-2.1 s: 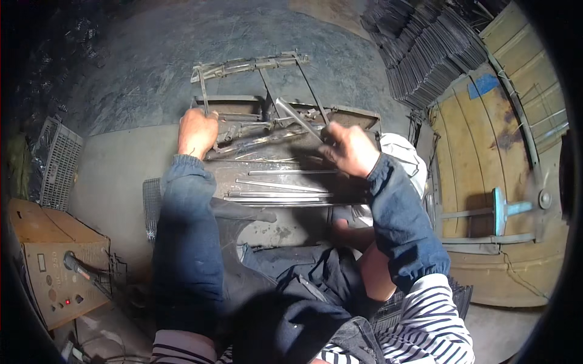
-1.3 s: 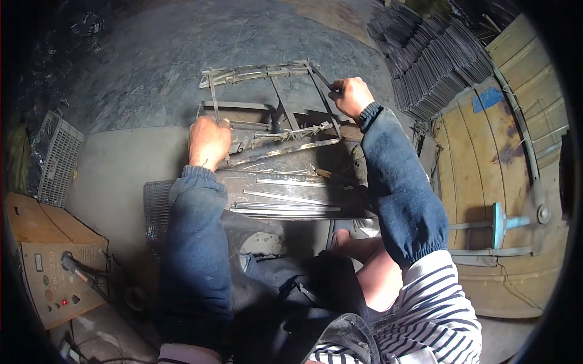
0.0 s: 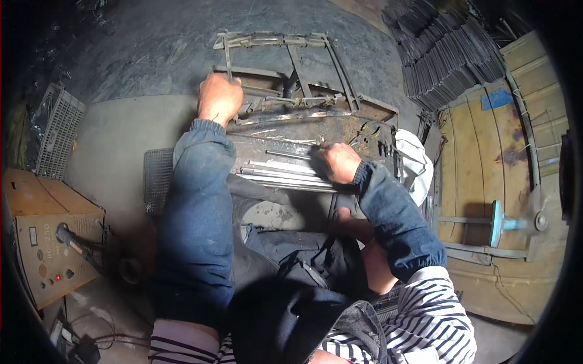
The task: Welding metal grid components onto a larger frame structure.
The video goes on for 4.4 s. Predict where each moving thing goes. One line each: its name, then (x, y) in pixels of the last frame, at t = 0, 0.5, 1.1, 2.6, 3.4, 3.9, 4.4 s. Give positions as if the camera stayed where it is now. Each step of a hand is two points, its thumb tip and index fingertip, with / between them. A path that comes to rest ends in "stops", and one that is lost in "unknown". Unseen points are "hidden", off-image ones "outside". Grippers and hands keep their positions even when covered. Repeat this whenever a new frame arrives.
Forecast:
metal welding jig frame: (287, 75) (278, 99) (295, 83) (308, 60) (306, 94) (304, 93) (312, 62)
flat metal strip: (299, 157) (324, 94) (329, 81) (350, 78) stops
flat metal strip: hidden hidden hidden (307, 143) (313, 106) (320, 96) (325, 66)
flat metal strip: hidden hidden hidden hidden hidden (305, 179) (294, 148)
left hand: (238, 81)/(227, 87) (231, 106)/(221, 112) (248, 88)/(238, 94) (262, 63)/(247, 68) (265, 101)/(255, 104) (270, 101)/(261, 105) (270, 64)/(253, 70)
right hand: (324, 167)/(320, 159) (325, 92)/(318, 78) (327, 82)/(321, 72) (335, 157)/(324, 144) (327, 135)/(324, 115) (313, 87)/(315, 76) (317, 152)/(311, 143)

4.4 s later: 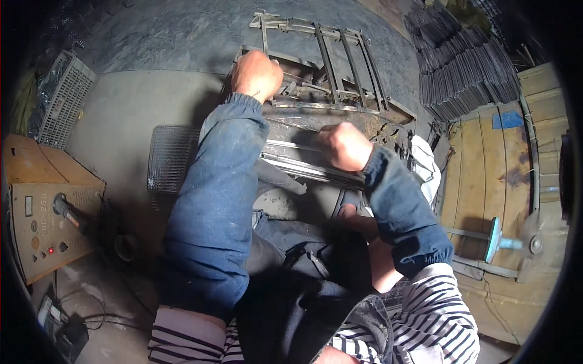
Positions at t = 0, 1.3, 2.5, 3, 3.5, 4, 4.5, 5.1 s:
metal welding jig frame: (319, 62) (329, 89) (418, 99) (418, 99) (418, 99) (242, 100) (228, 99) (221, 103)
wire mesh panel: (173, 158) (173, 158) (235, 139) (292, 80) (272, 106) (243, 93) (229, 91) (221, 96)
welding torch: (356, 168) (356, 168) (356, 168) (356, 168) (356, 168) (349, 152) (350, 124) (332, 118)
flat metal strip: (299, 147) (310, 89) (413, 87) hidden hidden hidden hidden hidden
left hand: (276, 63)/(259, 68) (292, 92)/(284, 95) (185, 156)/(185, 158) (231, 100)/(234, 102) (226, 128)/(217, 134) (274, 125)/(268, 103) (250, 113)/(252, 95) (241, 116)/(243, 98)
right hand: (322, 152)/(316, 142) (303, 87)/(307, 80) (449, 216)/(457, 201) (357, 104)/(364, 89) (328, 116)/(339, 99) (359, 164)/(361, 152) (352, 151)/(357, 128) (333, 137)/(340, 120)

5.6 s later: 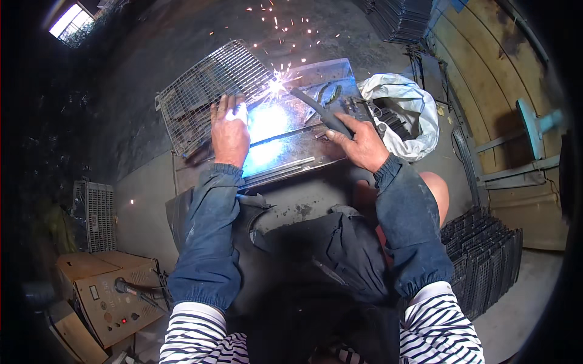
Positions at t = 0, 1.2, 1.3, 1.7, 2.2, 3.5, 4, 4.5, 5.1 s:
metal welding jig frame: (215, 103) (231, 87) (231, 88) (245, 80) (250, 75) (250, 72) (250, 72) (271, 64) (275, 62)
wire mesh panel: (215, 96) (231, 82) (231, 81) (245, 74) (250, 69) (250, 67) (251, 65) (271, 58) (275, 56)
welding torch: (326, 116) (320, 122) (320, 122) (326, 123) (314, 120) (314, 118) (316, 117) (335, 120) (314, 124)
left hand: (239, 117)/(240, 96) (257, 102)/(257, 82) (258, 101)/(258, 78) (250, 107)/(249, 87) (253, 101)/(250, 82) (257, 93)/(249, 76) (257, 99)/(251, 73) (253, 113)/(245, 93) (251, 107)/(248, 90)
right hand: (331, 134)/(334, 117) (327, 144)/(328, 119) (327, 144)/(329, 118) (334, 147)/(337, 121) (323, 142)/(324, 117) (323, 138)/(324, 114) (324, 137)/(323, 114) (343, 143)/(346, 118) (322, 145)/(323, 120)

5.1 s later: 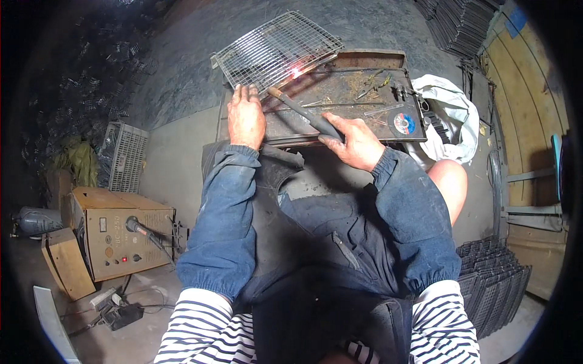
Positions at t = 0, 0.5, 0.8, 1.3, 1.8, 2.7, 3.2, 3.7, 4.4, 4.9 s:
metal welding jig frame: (276, 58) (276, 59) (276, 59) (276, 59) (289, 50) (290, 51) (289, 52) (293, 50) (291, 50) (291, 46)
wire mesh panel: (276, 53) (277, 53) (276, 54) (275, 53) (286, 44) (291, 46) (290, 46) (294, 45) stops
welding torch: (315, 119) (316, 119) (315, 119) (322, 120) (389, 89) (369, 90) (367, 90) (355, 99) (349, 98) (350, 99)
left hand: (253, 103)/(250, 86) (256, 106)/(254, 96) (258, 107)/(255, 101) (254, 100)/(249, 86) (306, 75)/(295, 58) (315, 81)/(312, 57) (316, 80)/(313, 61) (292, 78)/(290, 60) (294, 84)/(287, 72) (292, 84)/(287, 61)
right hand: (323, 140)/(324, 115) (323, 138)/(323, 119) (323, 139)/(324, 117) (332, 140)/(332, 115) (392, 119)/(399, 96) (369, 107)/(377, 95) (368, 107)/(375, 93) (357, 116)/(364, 97) (350, 115)/(354, 101) (353, 118)/(358, 100)

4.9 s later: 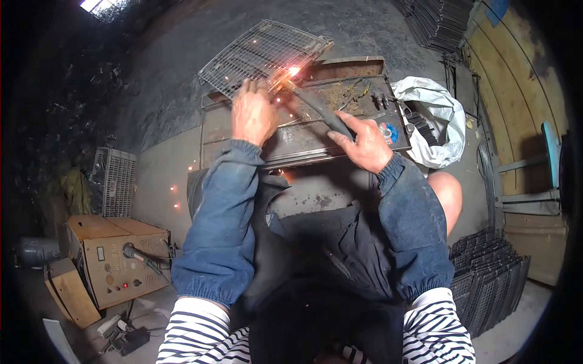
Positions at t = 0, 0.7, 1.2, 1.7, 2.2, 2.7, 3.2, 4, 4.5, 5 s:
metal welding jig frame: (264, 64) (260, 67) (260, 68) (252, 67) (253, 68) (253, 69) (253, 70) (248, 84) stops
wire mesh panel: (264, 59) (260, 62) (260, 62) (252, 62) (254, 63) (254, 63) (255, 65) (241, 47) (350, 124) (403, 53)
welding torch: (328, 116) (321, 117) (321, 118) (349, 112) (347, 114) (347, 115) (356, 123) (361, 118) hidden hidden
left hand: (269, 104)/(261, 81) (257, 110)/(251, 91) (258, 112)/(251, 94) (286, 107)/(280, 81) (293, 100)/(294, 78) (293, 110)/(286, 94) (235, 50)/(228, 37) (196, 78)/(202, 77) (304, 177)/(315, 176) (304, 186)/(330, 182)
right hand: (332, 136)/(337, 115) (325, 135)/(329, 118) (326, 134)/(329, 117) (352, 131)/(357, 109) (352, 132)/(358, 116) (350, 133)/(356, 115) (360, 138)/(366, 119) (360, 131)/(364, 108) (361, 76)/(380, 48) (342, 173)/(378, 117)

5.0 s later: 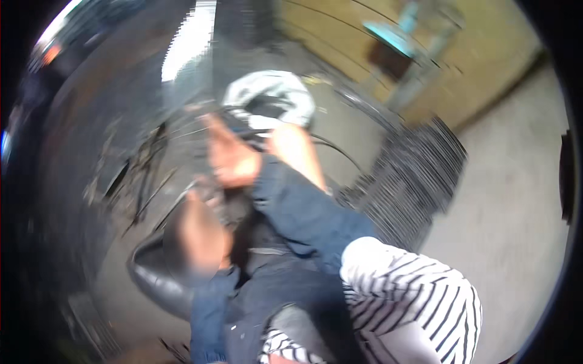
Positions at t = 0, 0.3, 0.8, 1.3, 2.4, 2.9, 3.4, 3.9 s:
metal welding jig frame: (128, 173) (128, 173) (127, 153) (135, 161) (134, 154) stops
wire mesh panel: (189, 73) (275, 36) (372, 177) (380, 211) hidden hidden hidden hidden
flat metal strip: hidden hidden hidden hidden (149, 194) (150, 186) (129, 120) (105, 141)
left hand: (187, 193)/(201, 180) (235, 176)/(254, 178) (127, 150)/(133, 153) (104, 178)/(102, 176) (113, 182)/(111, 189) stops
right hand: (205, 169)/(198, 118) (278, 122)/(283, 67) (397, 204)/(383, 179) (382, 173)/(366, 163) (206, 172)/(200, 172) (208, 166)/(201, 167) (154, 109)/(151, 106) (161, 132)/(157, 129)

